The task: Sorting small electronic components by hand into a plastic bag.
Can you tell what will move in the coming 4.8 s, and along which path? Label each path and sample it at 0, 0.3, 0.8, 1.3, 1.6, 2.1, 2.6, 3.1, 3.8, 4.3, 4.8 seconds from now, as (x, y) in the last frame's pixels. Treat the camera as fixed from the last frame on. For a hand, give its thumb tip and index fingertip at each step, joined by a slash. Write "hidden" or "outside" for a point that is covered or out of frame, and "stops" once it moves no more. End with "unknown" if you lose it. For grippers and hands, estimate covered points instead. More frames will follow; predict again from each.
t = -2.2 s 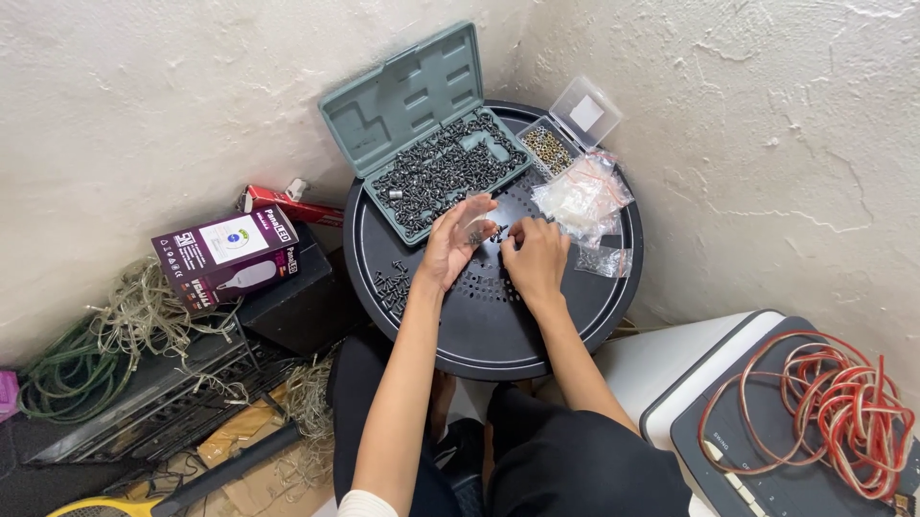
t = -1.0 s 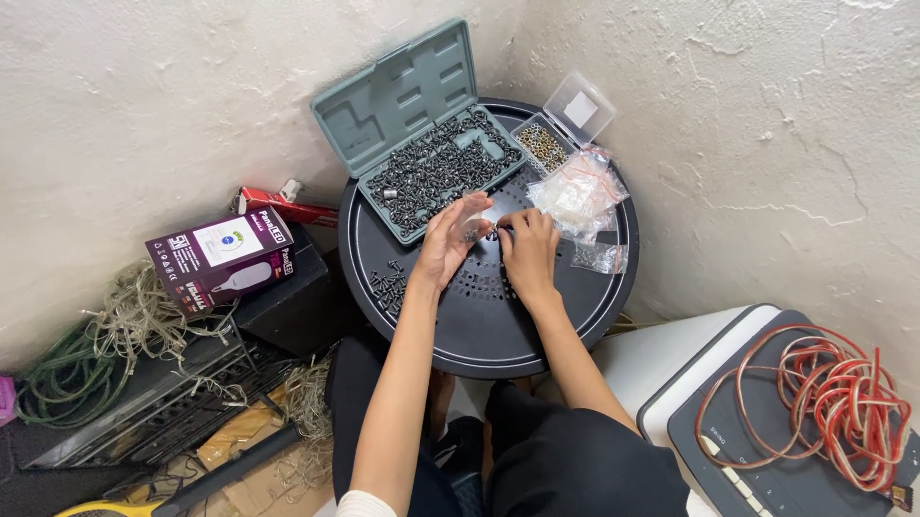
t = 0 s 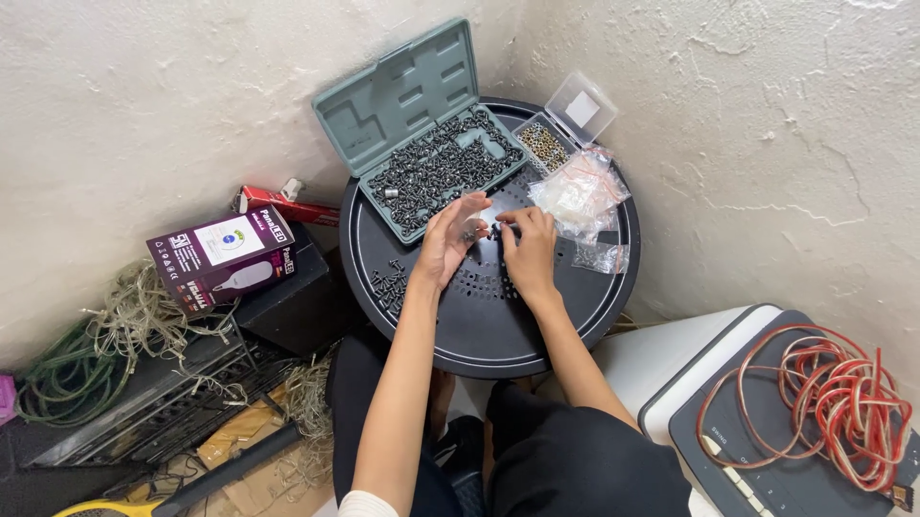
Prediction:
small clear plastic bag of screws: (470, 228) (473, 227) (479, 235) (479, 238) (471, 229) (473, 230) (486, 239) (457, 219) stops
left hand: (460, 199)/(482, 195) (462, 200)/(484, 195) (474, 206)/(494, 203) (480, 209)/(497, 207) (455, 198)/(479, 192) (461, 200)/(486, 195) (492, 218)/(508, 214) (441, 194)/(466, 185) (448, 197)/(471, 188) stops
right hand: (503, 224)/(497, 221) (500, 230)/(492, 225) (517, 214)/(517, 209) (516, 207)/(513, 196) (496, 232)/(496, 221) (507, 232)/(506, 228) (508, 215)/(502, 208) (498, 238)/(488, 229) (497, 230)/(495, 224) (494, 230)/(496, 226) (492, 234)/(504, 231)

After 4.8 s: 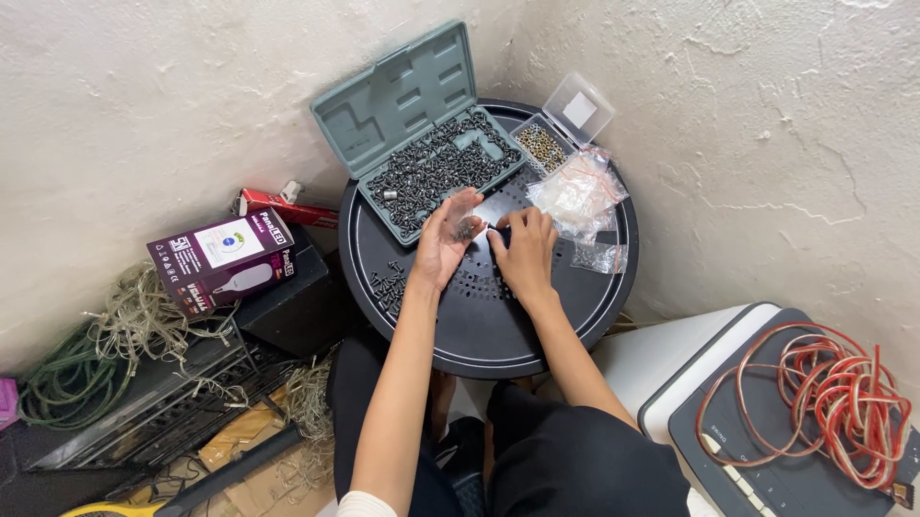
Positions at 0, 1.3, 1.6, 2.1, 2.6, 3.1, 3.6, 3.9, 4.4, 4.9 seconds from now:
left hand: (447, 199)/(470, 190) (449, 198)/(472, 191) (448, 198)/(470, 190) (448, 198)/(471, 190) (448, 199)/(472, 191) (453, 199)/(475, 191) (466, 203)/(485, 198) (469, 208)/(485, 202) (453, 200)/(480, 191) (445, 198)/(471, 183)
right hand: (490, 235)/(503, 232) (526, 231)/(516, 218) (507, 231)/(511, 230) (522, 240)/(516, 231) (503, 235)/(495, 215) (499, 232)/(496, 228) (506, 200)/(508, 199) (484, 203)/(485, 193) (506, 213)/(508, 198) (477, 222)/(486, 215)

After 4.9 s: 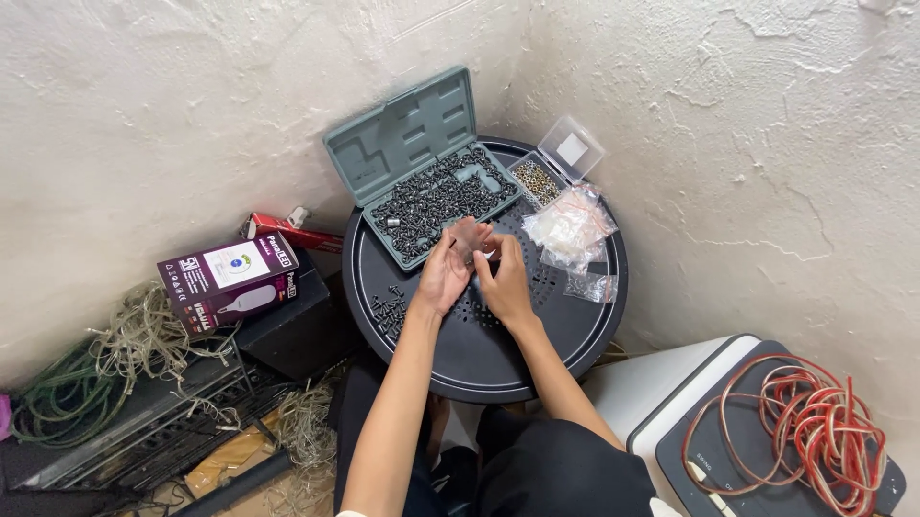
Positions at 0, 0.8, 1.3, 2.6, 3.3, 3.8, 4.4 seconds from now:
small clear plastic bag of screws: (469, 244) (483, 258) (487, 262) (485, 262) (482, 263) (485, 262) (504, 250)
left hand: (446, 227)/(471, 215) (476, 240)/(485, 237) (483, 243)/(493, 242) (481, 241)/(486, 242) (486, 246)/(488, 244) stops
right hand: (477, 251)/(485, 244) (484, 244)/(486, 243) (498, 241)/(495, 244) (502, 243)/(499, 247) (493, 245)/(493, 248) (493, 246)/(492, 248) (520, 239)/(517, 239)

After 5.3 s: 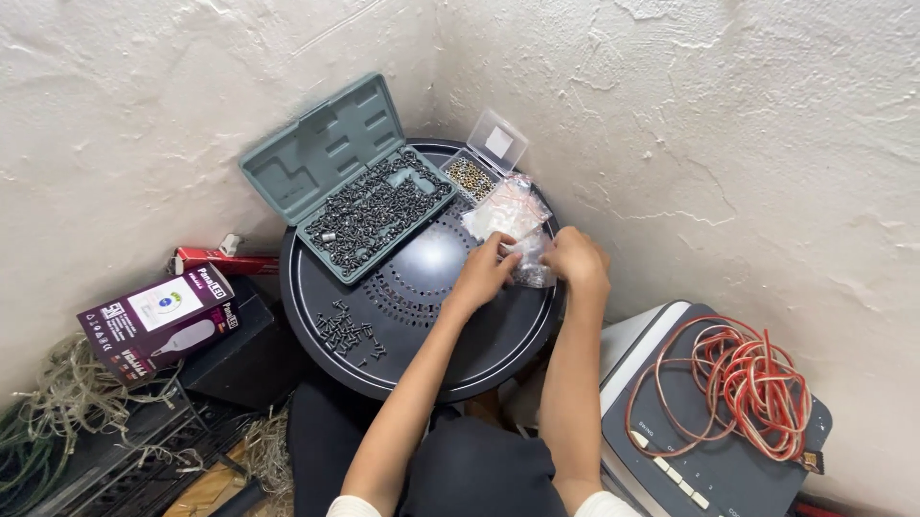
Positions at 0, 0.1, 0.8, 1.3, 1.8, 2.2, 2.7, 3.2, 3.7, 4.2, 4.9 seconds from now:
small clear plastic bag of screws: (532, 263) (535, 265) (537, 265) (523, 267) (516, 275) stops
left hand: (519, 256)/(514, 246) (518, 262)/(517, 244) (519, 281)/(525, 242) (505, 283)/(508, 266) (494, 278)/(498, 264) (385, 302)/(383, 293) (337, 315)/(334, 307) (338, 302)/(329, 295) (335, 289)/(340, 288) (425, 264)/(421, 243) (422, 257)/(421, 241)
right hand: (546, 258)/(550, 257) (551, 270)/(555, 266) (560, 262)/(560, 263) (531, 275)/(529, 272) (516, 251)/(515, 241) (401, 338)/(384, 282) (354, 329)/(350, 318) (358, 326)/(354, 317) (361, 301)/(360, 291) (430, 243)/(425, 237) (424, 247)/(421, 241)

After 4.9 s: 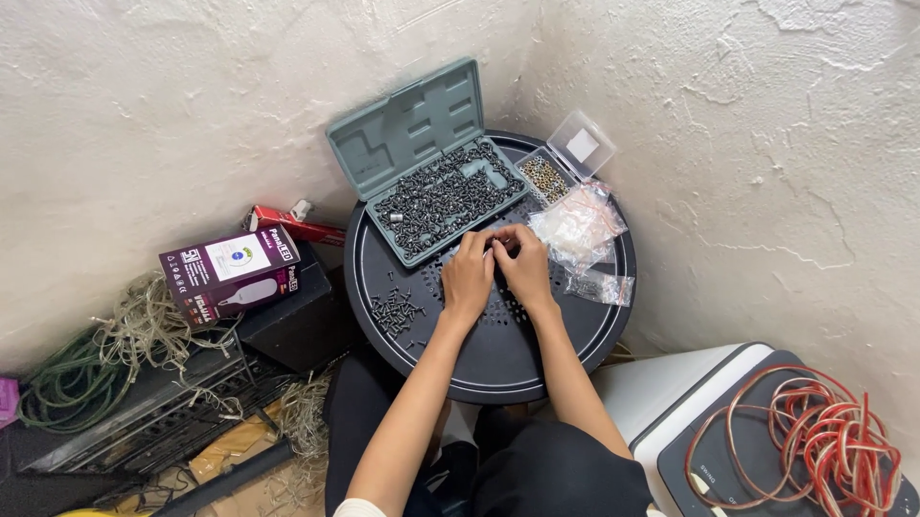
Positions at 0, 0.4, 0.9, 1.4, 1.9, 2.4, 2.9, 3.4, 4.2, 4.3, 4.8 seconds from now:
left hand: (491, 252)/(493, 236) (491, 253)/(490, 240) (491, 250)/(488, 244) (487, 248)/(485, 246) (486, 248)/(485, 242) (484, 247)/(489, 241) (485, 248)/(490, 243) (486, 249)/(484, 245) (488, 243)/(483, 255) stops

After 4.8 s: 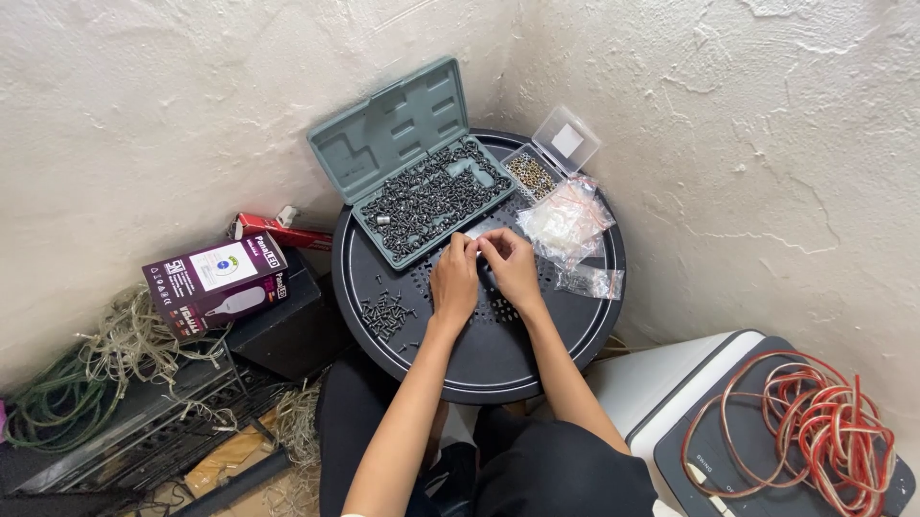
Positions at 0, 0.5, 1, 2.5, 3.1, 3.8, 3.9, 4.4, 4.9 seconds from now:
left hand: (473, 241)/(471, 253) (476, 240)/(472, 251) (473, 239)/(471, 250) (479, 241)/(473, 251) (475, 242)/(478, 248) (473, 244)/(477, 249) (472, 243)/(477, 249) (458, 237)/(469, 243) (431, 231)/(449, 241)
right hand: (480, 240)/(478, 239) (483, 240)/(478, 234) (477, 246)/(472, 236) (478, 248)/(471, 244) (498, 236)/(490, 234) (491, 242)/(491, 239) (492, 242)/(493, 239) (503, 239)/(500, 231) (515, 237)/(505, 228)

